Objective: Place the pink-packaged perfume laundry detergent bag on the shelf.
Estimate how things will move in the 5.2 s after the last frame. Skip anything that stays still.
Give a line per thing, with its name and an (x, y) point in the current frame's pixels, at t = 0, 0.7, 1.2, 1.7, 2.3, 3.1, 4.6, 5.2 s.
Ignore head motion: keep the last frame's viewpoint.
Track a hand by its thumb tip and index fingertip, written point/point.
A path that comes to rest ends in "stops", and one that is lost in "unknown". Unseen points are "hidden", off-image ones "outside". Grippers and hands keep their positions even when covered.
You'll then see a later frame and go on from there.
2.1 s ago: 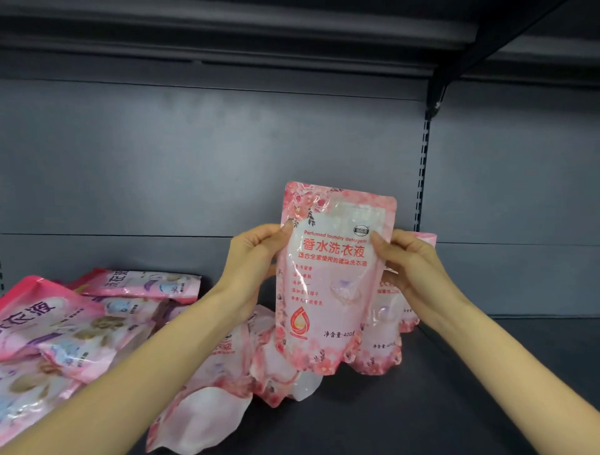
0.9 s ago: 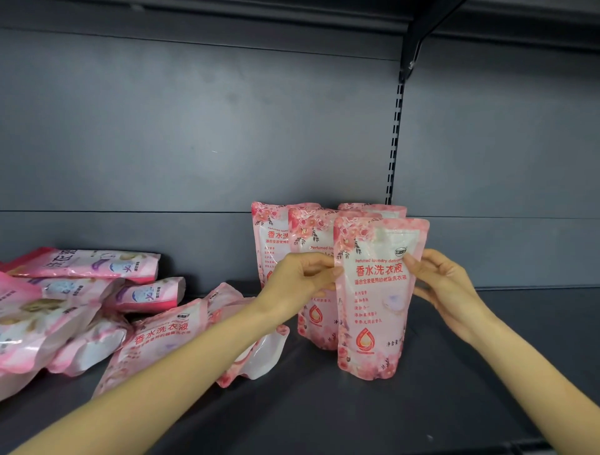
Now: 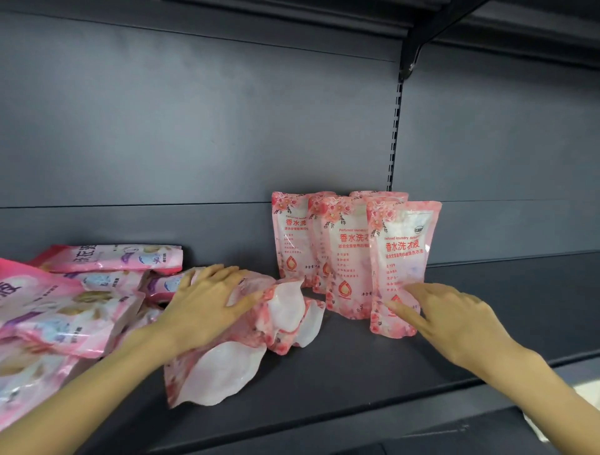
pink floral perfume detergent pouch: (216, 356) (216, 356) (216, 356) (220, 349) (214, 339) (214, 307) (155, 280) (142, 280)
pink floral perfume detergent pouch: (267, 305) (267, 305) (267, 305) (267, 305) (267, 305) (267, 305) (267, 305) (252, 329)
left hand: (266, 298)/(252, 267) (157, 321)/(156, 289) (179, 303)/(176, 279) (193, 293)/(190, 275) (198, 291)/(194, 261) (195, 261)/(197, 249) (163, 210)/(162, 213) (139, 209)/(135, 215)
right hand: (391, 306)/(393, 285) (234, 289)/(249, 247) (218, 303)/(228, 262) (214, 312)/(223, 295) (218, 284)/(221, 278) (233, 236)/(236, 232) (241, 244)/(238, 255) (236, 286)/(245, 289)

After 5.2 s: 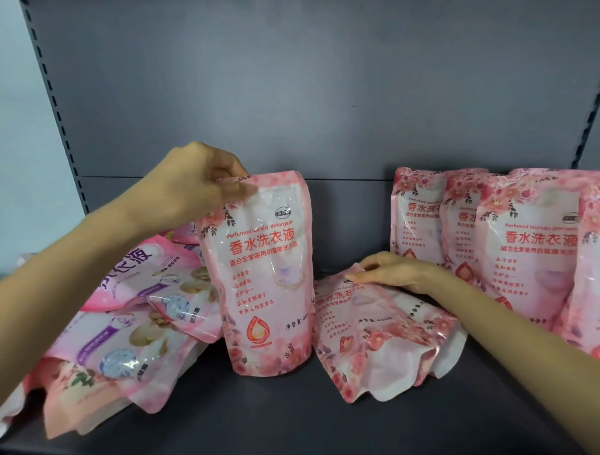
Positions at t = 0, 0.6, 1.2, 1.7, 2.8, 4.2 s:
pink floral perfume detergent pouch: (262, 274) (261, 274) (258, 277) (269, 286) (220, 313) (225, 346)
pink floral perfume detergent pouch: (361, 333) (370, 332) (394, 321) (457, 384) (302, 382) (295, 371)
left hand: (256, 185)/(251, 192) (252, 185)/(250, 193) (243, 186)/(241, 192) (269, 186)/(269, 194) (305, 200)/(300, 205) (270, 199)/(268, 197)
right hand: (344, 278)/(352, 282) (350, 255)/(352, 251) (390, 213)/(392, 208) (423, 216)/(411, 203) (366, 207)/(364, 197) (377, 268)/(371, 264)

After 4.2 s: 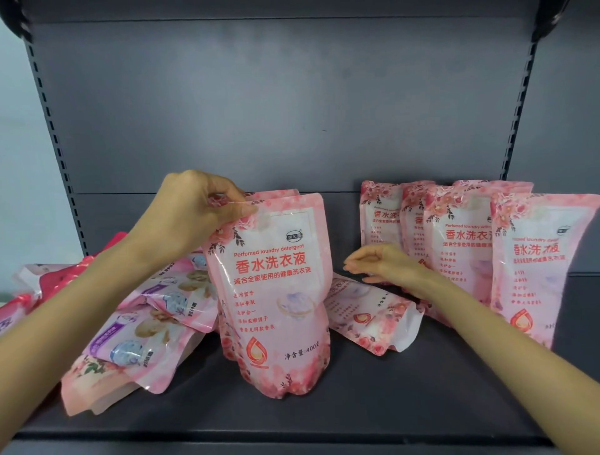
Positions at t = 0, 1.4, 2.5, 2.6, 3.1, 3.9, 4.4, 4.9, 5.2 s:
pink floral perfume detergent pouch: (225, 314) (226, 294) (210, 300) (209, 298) (305, 189) (301, 192) (299, 192) (329, 259) (346, 258)
pink floral perfume detergent pouch: (275, 293) (277, 295) (280, 301) (281, 302) (294, 288) (291, 292) (287, 295) (279, 296) (281, 296)
pink floral perfume detergent pouch: (370, 312) (365, 306) (346, 254) (349, 255) (328, 187) (323, 188) (297, 183) stops
left hand: (255, 207)/(253, 206) (260, 208)/(257, 212) (266, 205)/(265, 212) (266, 204)/(265, 213) (288, 199)/(286, 207) (287, 204)/(286, 205) (282, 207)/(279, 205) (271, 205)/(271, 205) (265, 211)/(267, 188)
right hand: (347, 265)/(343, 263) (320, 251)/(313, 243) (328, 201)/(330, 197) (327, 198)/(330, 196) (324, 187)/(326, 184) (344, 185)/(338, 185) (300, 161)/(297, 184) (307, 203)/(306, 203) (330, 202)/(333, 199)

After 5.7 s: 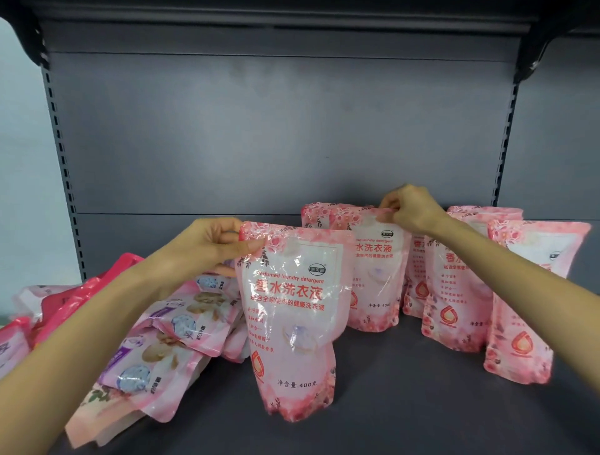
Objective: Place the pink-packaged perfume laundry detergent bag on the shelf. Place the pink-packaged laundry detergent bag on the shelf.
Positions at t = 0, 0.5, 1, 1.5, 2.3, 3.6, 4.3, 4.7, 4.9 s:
pink floral perfume detergent pouch: (375, 267) (340, 257) stops
pink floral perfume detergent pouch: (295, 317) (298, 317) (299, 313) (330, 294) (393, 290) (386, 290) stops
bright pink detergent pouch with baby picture: (178, 305) (178, 305) (178, 305) (178, 305) (178, 305) (178, 305) (178, 305) (178, 305) (73, 284)
left hand: (270, 242)/(266, 245) (272, 257)/(271, 251) (266, 292)/(272, 272) (306, 272)/(301, 263) (363, 258)/(362, 265) (123, 302)/(131, 251) (88, 259)/(88, 231) (106, 277)/(106, 277) (116, 276)/(112, 277)
right hand: (377, 218)/(378, 214) (329, 202)/(324, 223) (320, 248)/(326, 247) (349, 237)/(355, 230) (416, 236)/(417, 227) (294, 327)/(289, 266) (206, 272)/(221, 230) (149, 274)/(177, 239) (149, 274)/(171, 235)

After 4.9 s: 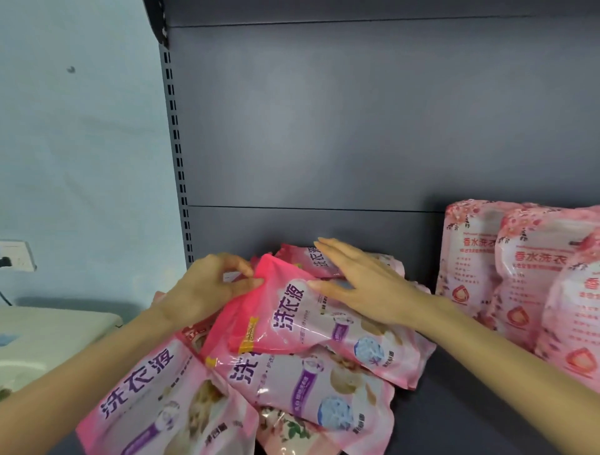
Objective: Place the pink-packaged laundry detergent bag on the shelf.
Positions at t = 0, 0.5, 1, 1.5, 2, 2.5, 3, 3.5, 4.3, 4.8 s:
bright pink detergent pouch with baby picture: (323, 317) (341, 305) (371, 290) (399, 277) (427, 269) (467, 257) (470, 256) (496, 266) (505, 284) (492, 287)
left hand: (264, 282)/(258, 283) (305, 232)/(302, 239) (351, 202)/(349, 210) (357, 214)/(352, 220) (387, 201)/(380, 209) (441, 190)/(436, 195) (445, 187)/(440, 193) (462, 201)/(458, 206) (469, 221)/(466, 224) (353, 246)/(352, 222)
right hand: (310, 284)/(313, 237) (316, 261)/(312, 219) (349, 229)/(346, 215) (389, 213)/(387, 195) (440, 209)/(438, 199) (488, 209)/(489, 200) (490, 208)/(491, 199) (515, 221)/(512, 210) (496, 231)/(493, 222) (386, 214)/(382, 187)

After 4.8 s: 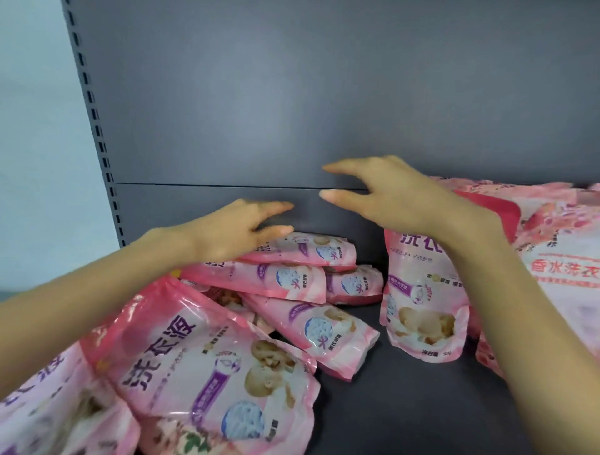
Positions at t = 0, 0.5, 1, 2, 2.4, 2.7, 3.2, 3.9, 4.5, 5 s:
bright pink detergent pouch with baby picture: (295, 250) (295, 250) (279, 246) (289, 231) (309, 221) (329, 213) (334, 212) (322, 192) (370, 211) (472, 297)
left hand: (290, 227)/(295, 201) (196, 247)/(215, 228) (190, 258)/(218, 251) (227, 230)/(241, 192) (273, 203)/(254, 195) (305, 173)/(290, 169) (317, 171)/(302, 166) (299, 111)/(294, 107) (343, 101)/(334, 98) (432, 195)/(425, 194)
right hand: (321, 189)/(322, 159) (266, 258)/(262, 220) (248, 261)/(244, 244) (272, 211)/(269, 209) (307, 196)/(306, 194) (352, 172)/(340, 156) (333, 174)/(338, 166) (353, 137)/(357, 132) (428, 119)/(426, 110) (538, 202)/(533, 197)

